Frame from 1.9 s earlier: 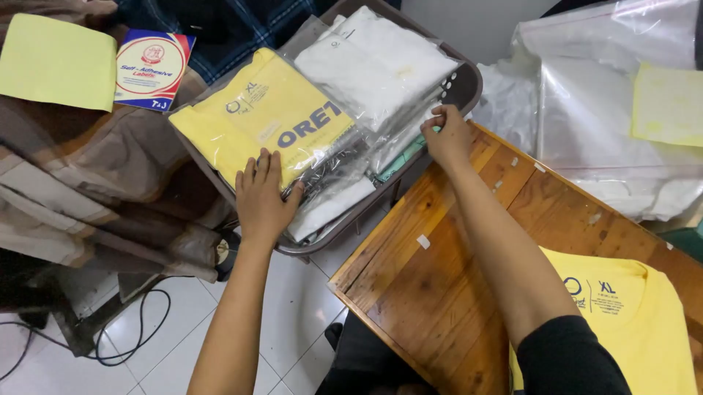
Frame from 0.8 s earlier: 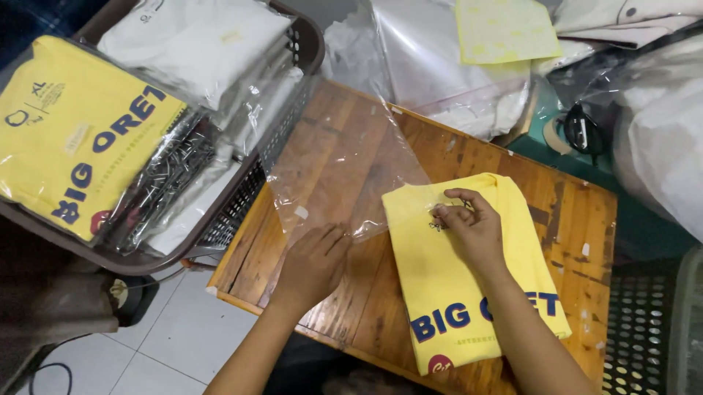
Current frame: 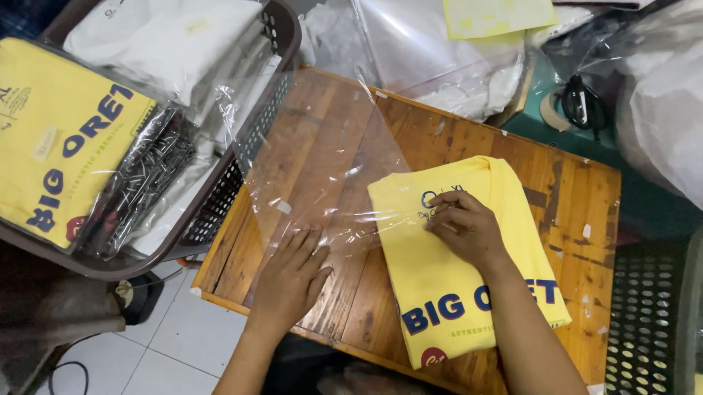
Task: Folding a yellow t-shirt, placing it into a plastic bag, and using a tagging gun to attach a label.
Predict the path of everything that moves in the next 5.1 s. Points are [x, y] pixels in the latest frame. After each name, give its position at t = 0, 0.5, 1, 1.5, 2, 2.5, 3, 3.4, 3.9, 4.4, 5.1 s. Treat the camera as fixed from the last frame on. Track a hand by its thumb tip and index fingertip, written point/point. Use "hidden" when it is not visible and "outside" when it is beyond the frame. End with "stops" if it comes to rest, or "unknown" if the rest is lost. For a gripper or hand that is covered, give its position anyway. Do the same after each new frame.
clear plastic bag: [327, 170] [324, 169] [327, 171] [345, 167] [441, 81] [328, 168] [325, 178] [331, 166] [336, 154] [353, 144] [380, 163]
folded yellow t-shirt: [467, 261] [467, 261] [467, 261] [467, 261] [467, 261] [467, 261] [467, 261] [467, 261] [462, 263] [497, 321] [456, 329]
left hand: [329, 268]/[329, 250] [326, 266]/[332, 242] [314, 271]/[343, 256] [351, 269]/[363, 245] [353, 293]/[333, 258] [258, 228]/[241, 202] [300, 243]/[242, 217] [378, 271]/[383, 221] [363, 222]/[361, 189] [367, 217]/[380, 186] [404, 254]/[416, 216]
right hand: [427, 226]/[429, 226] [433, 209]/[434, 200] [447, 202]/[446, 202] [436, 205]/[436, 188] [423, 170]/[394, 138] [373, 226]/[361, 236] [418, 231]/[407, 221] [416, 224]/[406, 218] [513, 205]/[517, 223] [526, 275]/[537, 286] [452, 253]/[452, 247]

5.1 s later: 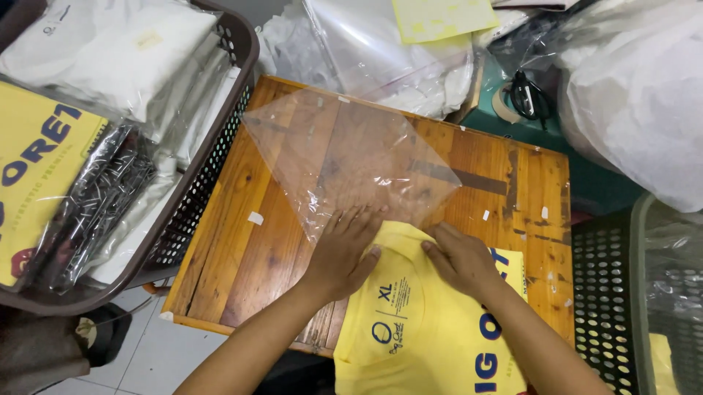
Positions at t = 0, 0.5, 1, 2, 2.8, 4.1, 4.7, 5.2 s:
clear plastic bag: [346, 165] [338, 163] [332, 159] stops
folded yellow t-shirt: [434, 318] [434, 298] [412, 313] [406, 312] [417, 286] [422, 282] [420, 282] [438, 273]
left hand: [378, 251]/[386, 213] [372, 245]/[381, 208] [340, 222]/[363, 198] [339, 224]/[354, 191] [360, 234]/[366, 194] [371, 248]/[369, 203] [368, 250]/[367, 203] [352, 251]/[358, 214]
right hand: [423, 246]/[423, 240] [435, 235]/[433, 231] [403, 247]/[392, 243] [377, 232]/[371, 225] [423, 212]/[429, 214] [445, 186]/[441, 173] [438, 211]/[450, 224] [430, 229]/[441, 210]

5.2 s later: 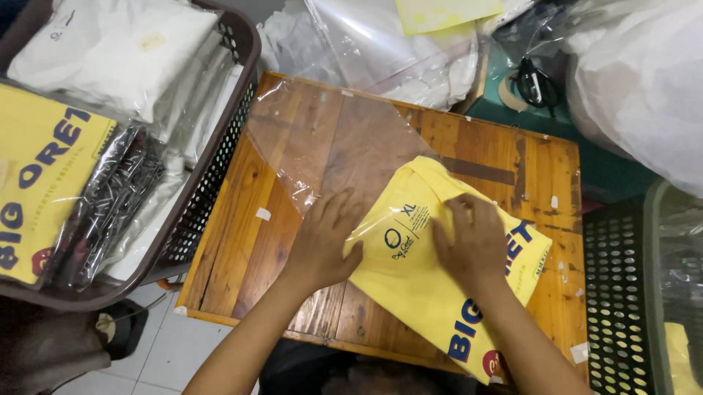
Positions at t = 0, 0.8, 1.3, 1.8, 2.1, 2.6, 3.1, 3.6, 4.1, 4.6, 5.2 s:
clear plastic bag: [335, 154] [336, 160] [332, 163] [327, 156] [330, 155] [349, 152] [349, 153] [360, 154] [360, 154] [360, 154] [367, 152]
folded yellow t-shirt: [445, 263] [443, 259] [437, 259] [430, 259] [422, 257] [422, 259] [422, 258] [415, 260] [408, 258] [402, 250] [408, 236]
left hand: [358, 244]/[363, 206] [332, 257]/[330, 253] [342, 261]/[340, 262] [330, 260]/[330, 261] [324, 257]/[328, 261] [316, 232]/[302, 224] [322, 227]/[323, 229] [370, 374]/[395, 320] [405, 347]/[414, 343] [427, 326]/[433, 328] [312, 208]/[315, 209]
right hand: [437, 220]/[447, 201] [361, 265]/[363, 254] [350, 251]/[355, 243] [353, 273]/[350, 248] [338, 273]/[326, 238] [338, 268]/[333, 230] [345, 250]/[337, 221] [514, 258]/[524, 257] [465, 295]/[471, 272] [427, 324]/[429, 291] [469, 300]/[463, 289]

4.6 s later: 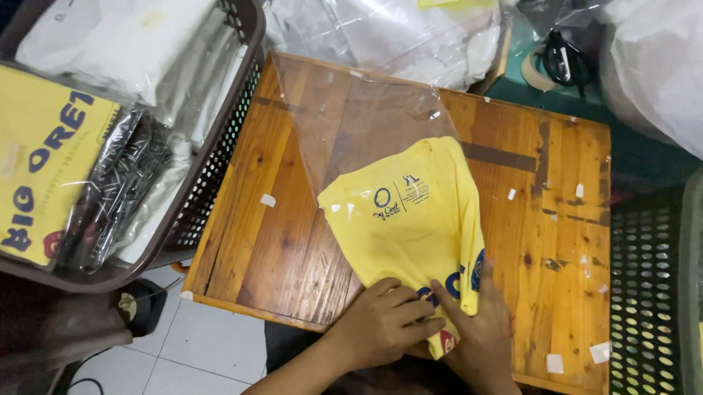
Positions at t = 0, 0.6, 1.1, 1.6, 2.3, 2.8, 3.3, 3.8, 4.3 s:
clear plastic bag: [368, 137] [374, 135] [373, 134] [367, 138] [341, 139] [348, 142] [350, 157] [362, 176] [366, 179]
folded yellow t-shirt: [409, 239] [416, 224] [424, 241] [431, 248] [445, 249] [408, 244] [383, 228] [404, 261] [372, 209]
left hand: [432, 321]/[439, 323] [315, 194]/[319, 195] [344, 209]/[333, 189] [351, 219]/[332, 181] [325, 206]/[326, 209] [338, 217]/[323, 198] [351, 235]/[341, 214] [326, 248]/[334, 218] [358, 256]/[346, 221]
right hand: [435, 317]/[437, 283] [480, 294]/[474, 283] [477, 367]/[482, 309] [498, 306]/[506, 304] [518, 304]/[528, 291] [479, 328]/[460, 312] [429, 303]/[435, 293] [467, 356]/[459, 332] [431, 276]/[412, 270]

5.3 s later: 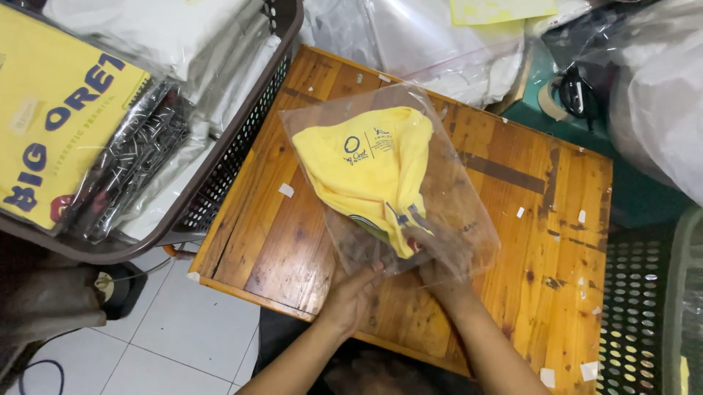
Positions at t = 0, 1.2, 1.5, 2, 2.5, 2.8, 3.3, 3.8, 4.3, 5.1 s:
clear plastic bag: [387, 181] [388, 192] [390, 192] [391, 231] [393, 246] [396, 249] [400, 254] [399, 258] [404, 267] [407, 273]
folded yellow t-shirt: [371, 176] [370, 184] [381, 186] [386, 225] [388, 242] [386, 245] [389, 248] [394, 252] [404, 267] [402, 272]
left hand: [378, 266]/[365, 234] [359, 252]/[373, 239] [358, 254]/[370, 243] [348, 346]/[366, 324] [469, 352]/[467, 351] [483, 357]/[485, 367] [490, 376]/[491, 383] [352, 226]/[334, 200] [360, 247]/[350, 207] [407, 334]/[406, 299]
right hand: [420, 234]/[405, 239] [375, 284]/[373, 232] [406, 239]/[422, 200] [429, 293]/[415, 278] [414, 276]/[413, 227] [427, 261]/[423, 216] [392, 245]/[392, 201] [429, 283]/[434, 222] [429, 348]/[404, 310] [443, 338]/[434, 291]

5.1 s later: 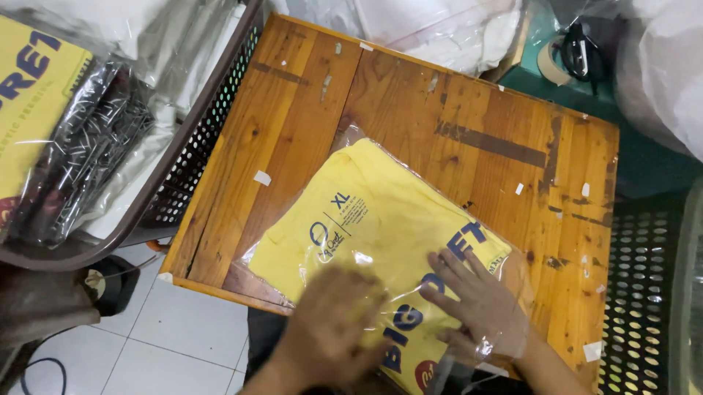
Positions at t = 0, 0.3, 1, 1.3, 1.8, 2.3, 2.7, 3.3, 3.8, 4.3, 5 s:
clear plastic bag: [390, 263] [382, 255] [380, 258] [378, 259] [371, 267] [387, 260] [385, 261] [381, 277] [380, 261] [369, 254] [372, 255]
folded yellow t-shirt: [384, 263] [377, 252] [374, 252] [372, 253] [365, 263] [380, 258] [378, 259] [376, 277] [373, 259] [368, 256] [366, 257]
left hand: [390, 331]/[386, 295] [462, 384]/[470, 375] [476, 367]/[473, 373] [487, 368]/[484, 381] [465, 359]/[458, 343] [343, 211]/[330, 169] [325, 196]/[327, 165] [374, 176]/[365, 185] [375, 174]/[364, 178] [352, 149]/[332, 160] [300, 158]/[290, 158]
right hand: [433, 330]/[421, 281] [423, 306]/[413, 255] [395, 281]/[388, 235] [352, 240]/[357, 190] [346, 266]/[331, 220] [396, 271]/[382, 216] [398, 291]/[379, 235] [398, 309]/[369, 247] [386, 294]/[355, 253] [386, 296]/[357, 239] [382, 292]/[355, 236]

